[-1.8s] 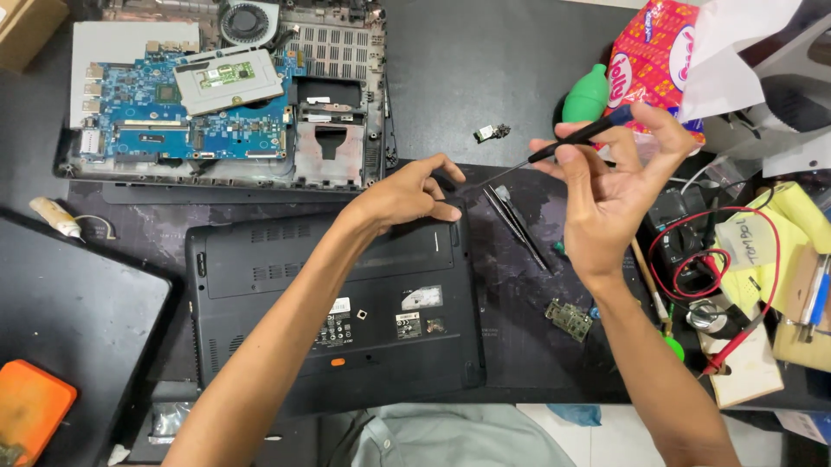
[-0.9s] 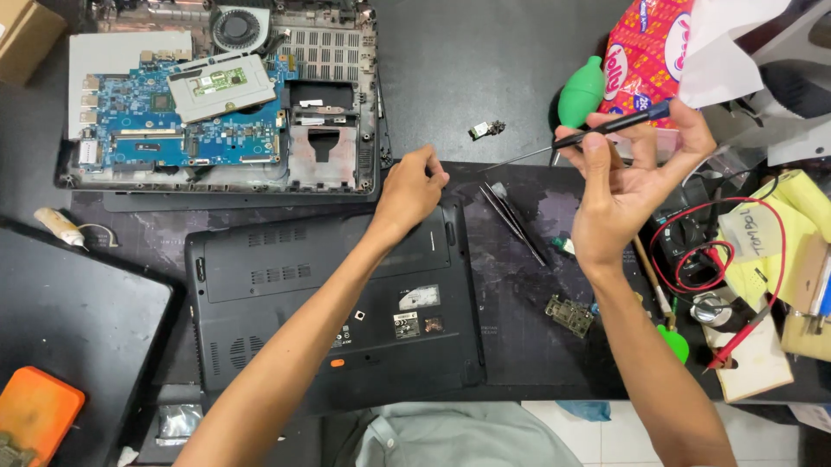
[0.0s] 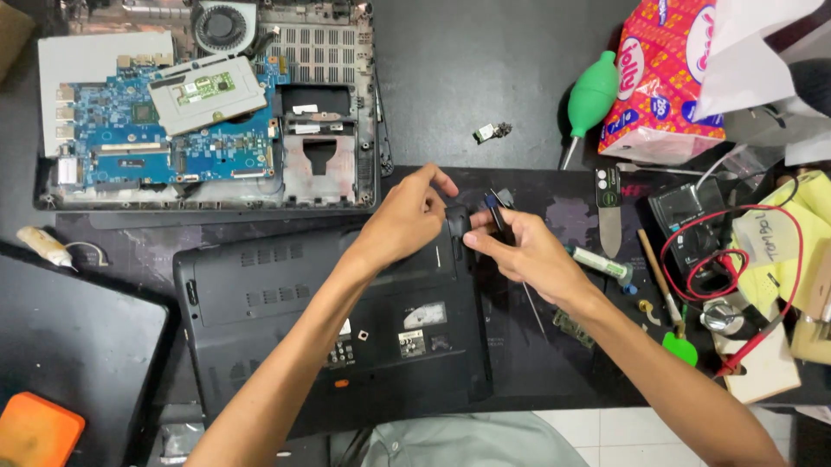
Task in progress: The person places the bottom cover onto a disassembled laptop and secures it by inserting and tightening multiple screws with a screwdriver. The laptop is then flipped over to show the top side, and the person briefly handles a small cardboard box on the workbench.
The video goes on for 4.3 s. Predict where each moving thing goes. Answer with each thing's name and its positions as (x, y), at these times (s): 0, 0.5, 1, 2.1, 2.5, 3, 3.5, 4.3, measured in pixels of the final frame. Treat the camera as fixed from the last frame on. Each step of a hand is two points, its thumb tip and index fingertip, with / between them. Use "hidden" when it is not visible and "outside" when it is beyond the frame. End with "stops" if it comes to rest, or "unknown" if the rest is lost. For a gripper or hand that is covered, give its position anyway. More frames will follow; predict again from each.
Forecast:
black precision screwdriver with blue cap: (514, 257) (505, 240) (517, 190) (551, 214) (485, 186) (441, 171) (596, 178) (506, 231)
left hand: (434, 206)/(446, 194) (455, 224)/(441, 205) (447, 229)/(440, 212) (442, 226)/(440, 211) (441, 224)/(442, 212) (445, 224)/(445, 214) (448, 221)/(445, 211) (442, 221)/(442, 208)
right hand: (470, 239)/(468, 231) (471, 234)/(468, 232) (481, 206)/(489, 200) (620, 204)/(566, 229) (501, 187)/(512, 200) (433, 160)/(476, 195) (723, 160)/(630, 205) (464, 228)/(461, 232)

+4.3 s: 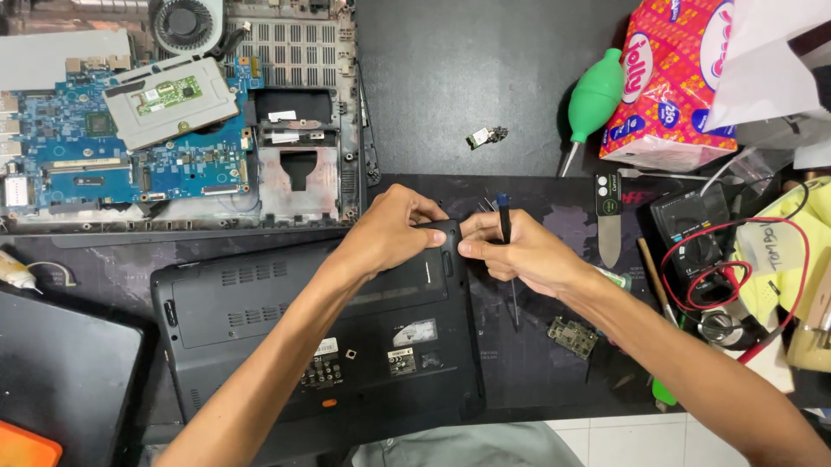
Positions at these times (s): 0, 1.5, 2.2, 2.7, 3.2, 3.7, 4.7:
black precision screwdriver with blue cap: (508, 253) (570, 202) (584, 211) stops
thin silver metal spudger: (240, 465) (240, 465) (240, 465) (240, 465) (240, 465) (240, 465) (237, 435)
left hand: (440, 237)/(441, 222) (441, 236)/(443, 219) (445, 231)/(449, 216) (450, 239)/(450, 222) (448, 235)/(443, 214) (430, 284)/(426, 244) (199, 458)/(203, 453)
right hand: (464, 246)/(461, 249) (554, 201)/(559, 171) (638, 217)/(638, 206) (685, 186)/(683, 178) (664, 221)/(663, 203) (446, 291)/(433, 269) (252, 420)/(232, 419)

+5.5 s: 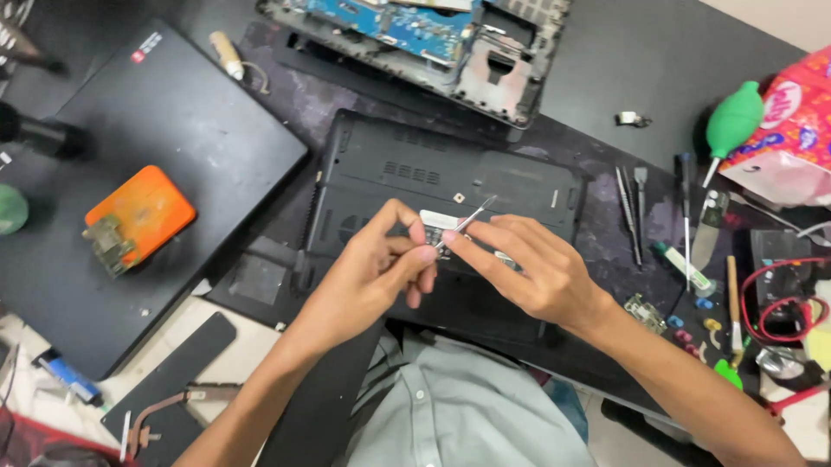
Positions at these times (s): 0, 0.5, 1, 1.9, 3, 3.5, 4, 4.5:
black precision screwdriver with blue cap: (686, 218) (686, 218) (686, 218) (686, 218) (686, 218) (686, 218) (686, 218) (711, 197)
thin silver metal spudger: (461, 227) (709, 167) (665, 186) (603, 159) (656, 186) (659, 149) (609, 236) (609, 236)
black laptop with labelled bottom cover: (441, 231) (441, 231) (441, 231) (441, 231) (450, 219) (456, 220) (464, 226) (463, 245)
left hand: (429, 248)/(418, 242) (572, 201)/(569, 176) (575, 223)/(561, 183) (569, 215)/(561, 187) (573, 214)/(562, 178) (575, 218)/(563, 181) (576, 223)/(560, 180) (564, 173)/(561, 165)
right hand: (483, 262)/(453, 237) (667, 178)/(675, 170) (611, 205)/(628, 195) (590, 182)/(593, 168) (606, 197)/(617, 191) (613, 181)/(620, 166) (605, 236)/(627, 213) (699, 202)/(721, 178)

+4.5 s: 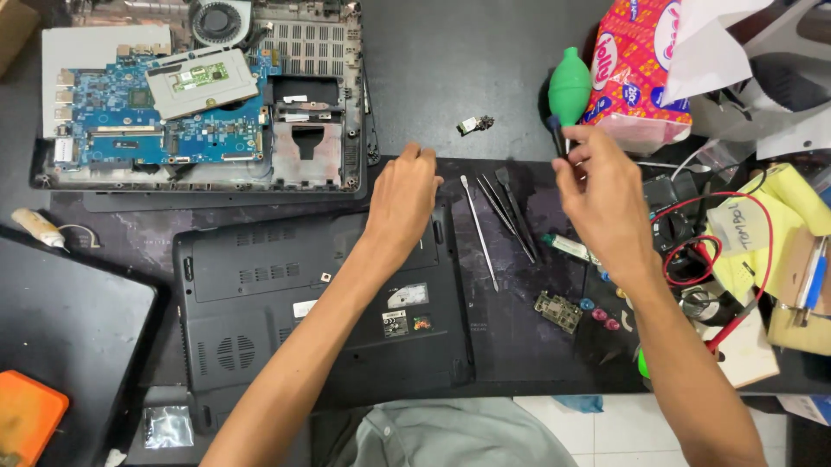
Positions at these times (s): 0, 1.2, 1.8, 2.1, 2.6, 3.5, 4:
black precision screwdriver with blue cap: (566, 158) (576, 224) (490, 171) (468, 183) (475, 176) (461, 188) (414, 229)
left hand: (432, 176)/(425, 170) (428, 199)/(438, 212) (403, 208)/(408, 216) (419, 212)/(398, 229) (495, 203)/(469, 167) (403, 204)/(405, 180) (309, 269)/(311, 266)
right hand: (555, 168)/(565, 140) (599, 220)/(641, 213) (508, 166)/(545, 136) (486, 177)/(519, 149) (480, 176)/(502, 157) (483, 177)/(512, 154) (459, 203)/(471, 187)

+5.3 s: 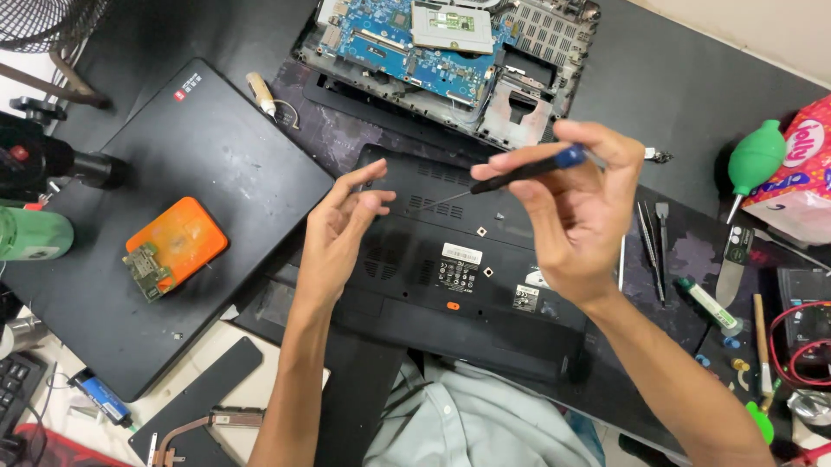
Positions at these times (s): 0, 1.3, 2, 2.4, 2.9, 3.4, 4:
black precision screwdriver with blue cap: (500, 180) (405, 172) (456, 177) (553, 226) (543, 208) (584, 209) (523, 216)
left hand: (383, 202)/(388, 170) (412, 198)/(400, 184) (403, 219)/(395, 177) (428, 272)/(434, 245) (440, 268)/(436, 238) (463, 239)/(466, 233) (476, 260)/(470, 220)
right hand: (521, 174)/(552, 151) (401, 196)/(410, 167) (463, 185)/(503, 150) (570, 224)/(633, 194) (568, 204)/(635, 174) (605, 209)/(688, 194) (538, 217)/(587, 188)

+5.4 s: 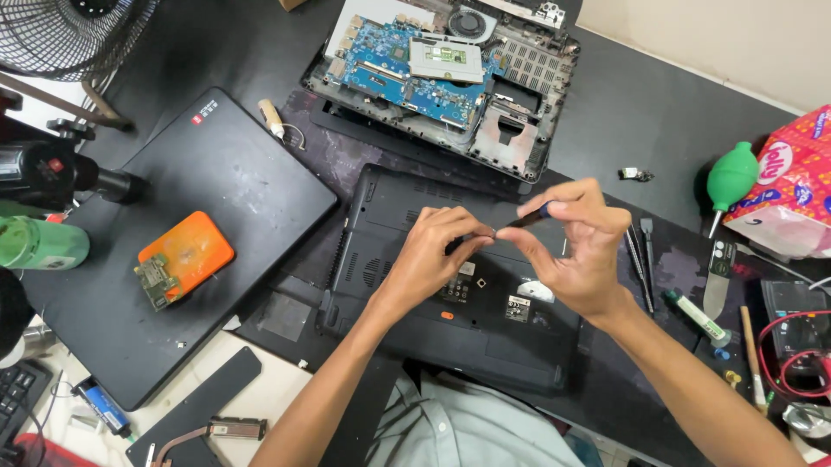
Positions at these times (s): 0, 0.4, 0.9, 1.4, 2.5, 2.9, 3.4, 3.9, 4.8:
black precision screwdriver with blue cap: (522, 221) (498, 224) (480, 224) (500, 224) (665, 216) (663, 228) (629, 258) (648, 256) (617, 263)
left hand: (489, 244)/(487, 238) (477, 256)/(478, 238) (463, 262)/(462, 236) (468, 261)/(468, 233) (545, 232)/(545, 227) (520, 241)/(519, 233) (509, 259)/(503, 249) (532, 276)/(527, 257) (509, 260)/(518, 252)
right hand: (509, 238)/(561, 210) (503, 229)/(524, 214) (483, 236)/(497, 212) (496, 240)/(520, 207) (703, 220)/(732, 199) (702, 235)/(731, 217) (656, 263)/(694, 254) (663, 257)/(731, 239) (626, 269)/(676, 261)

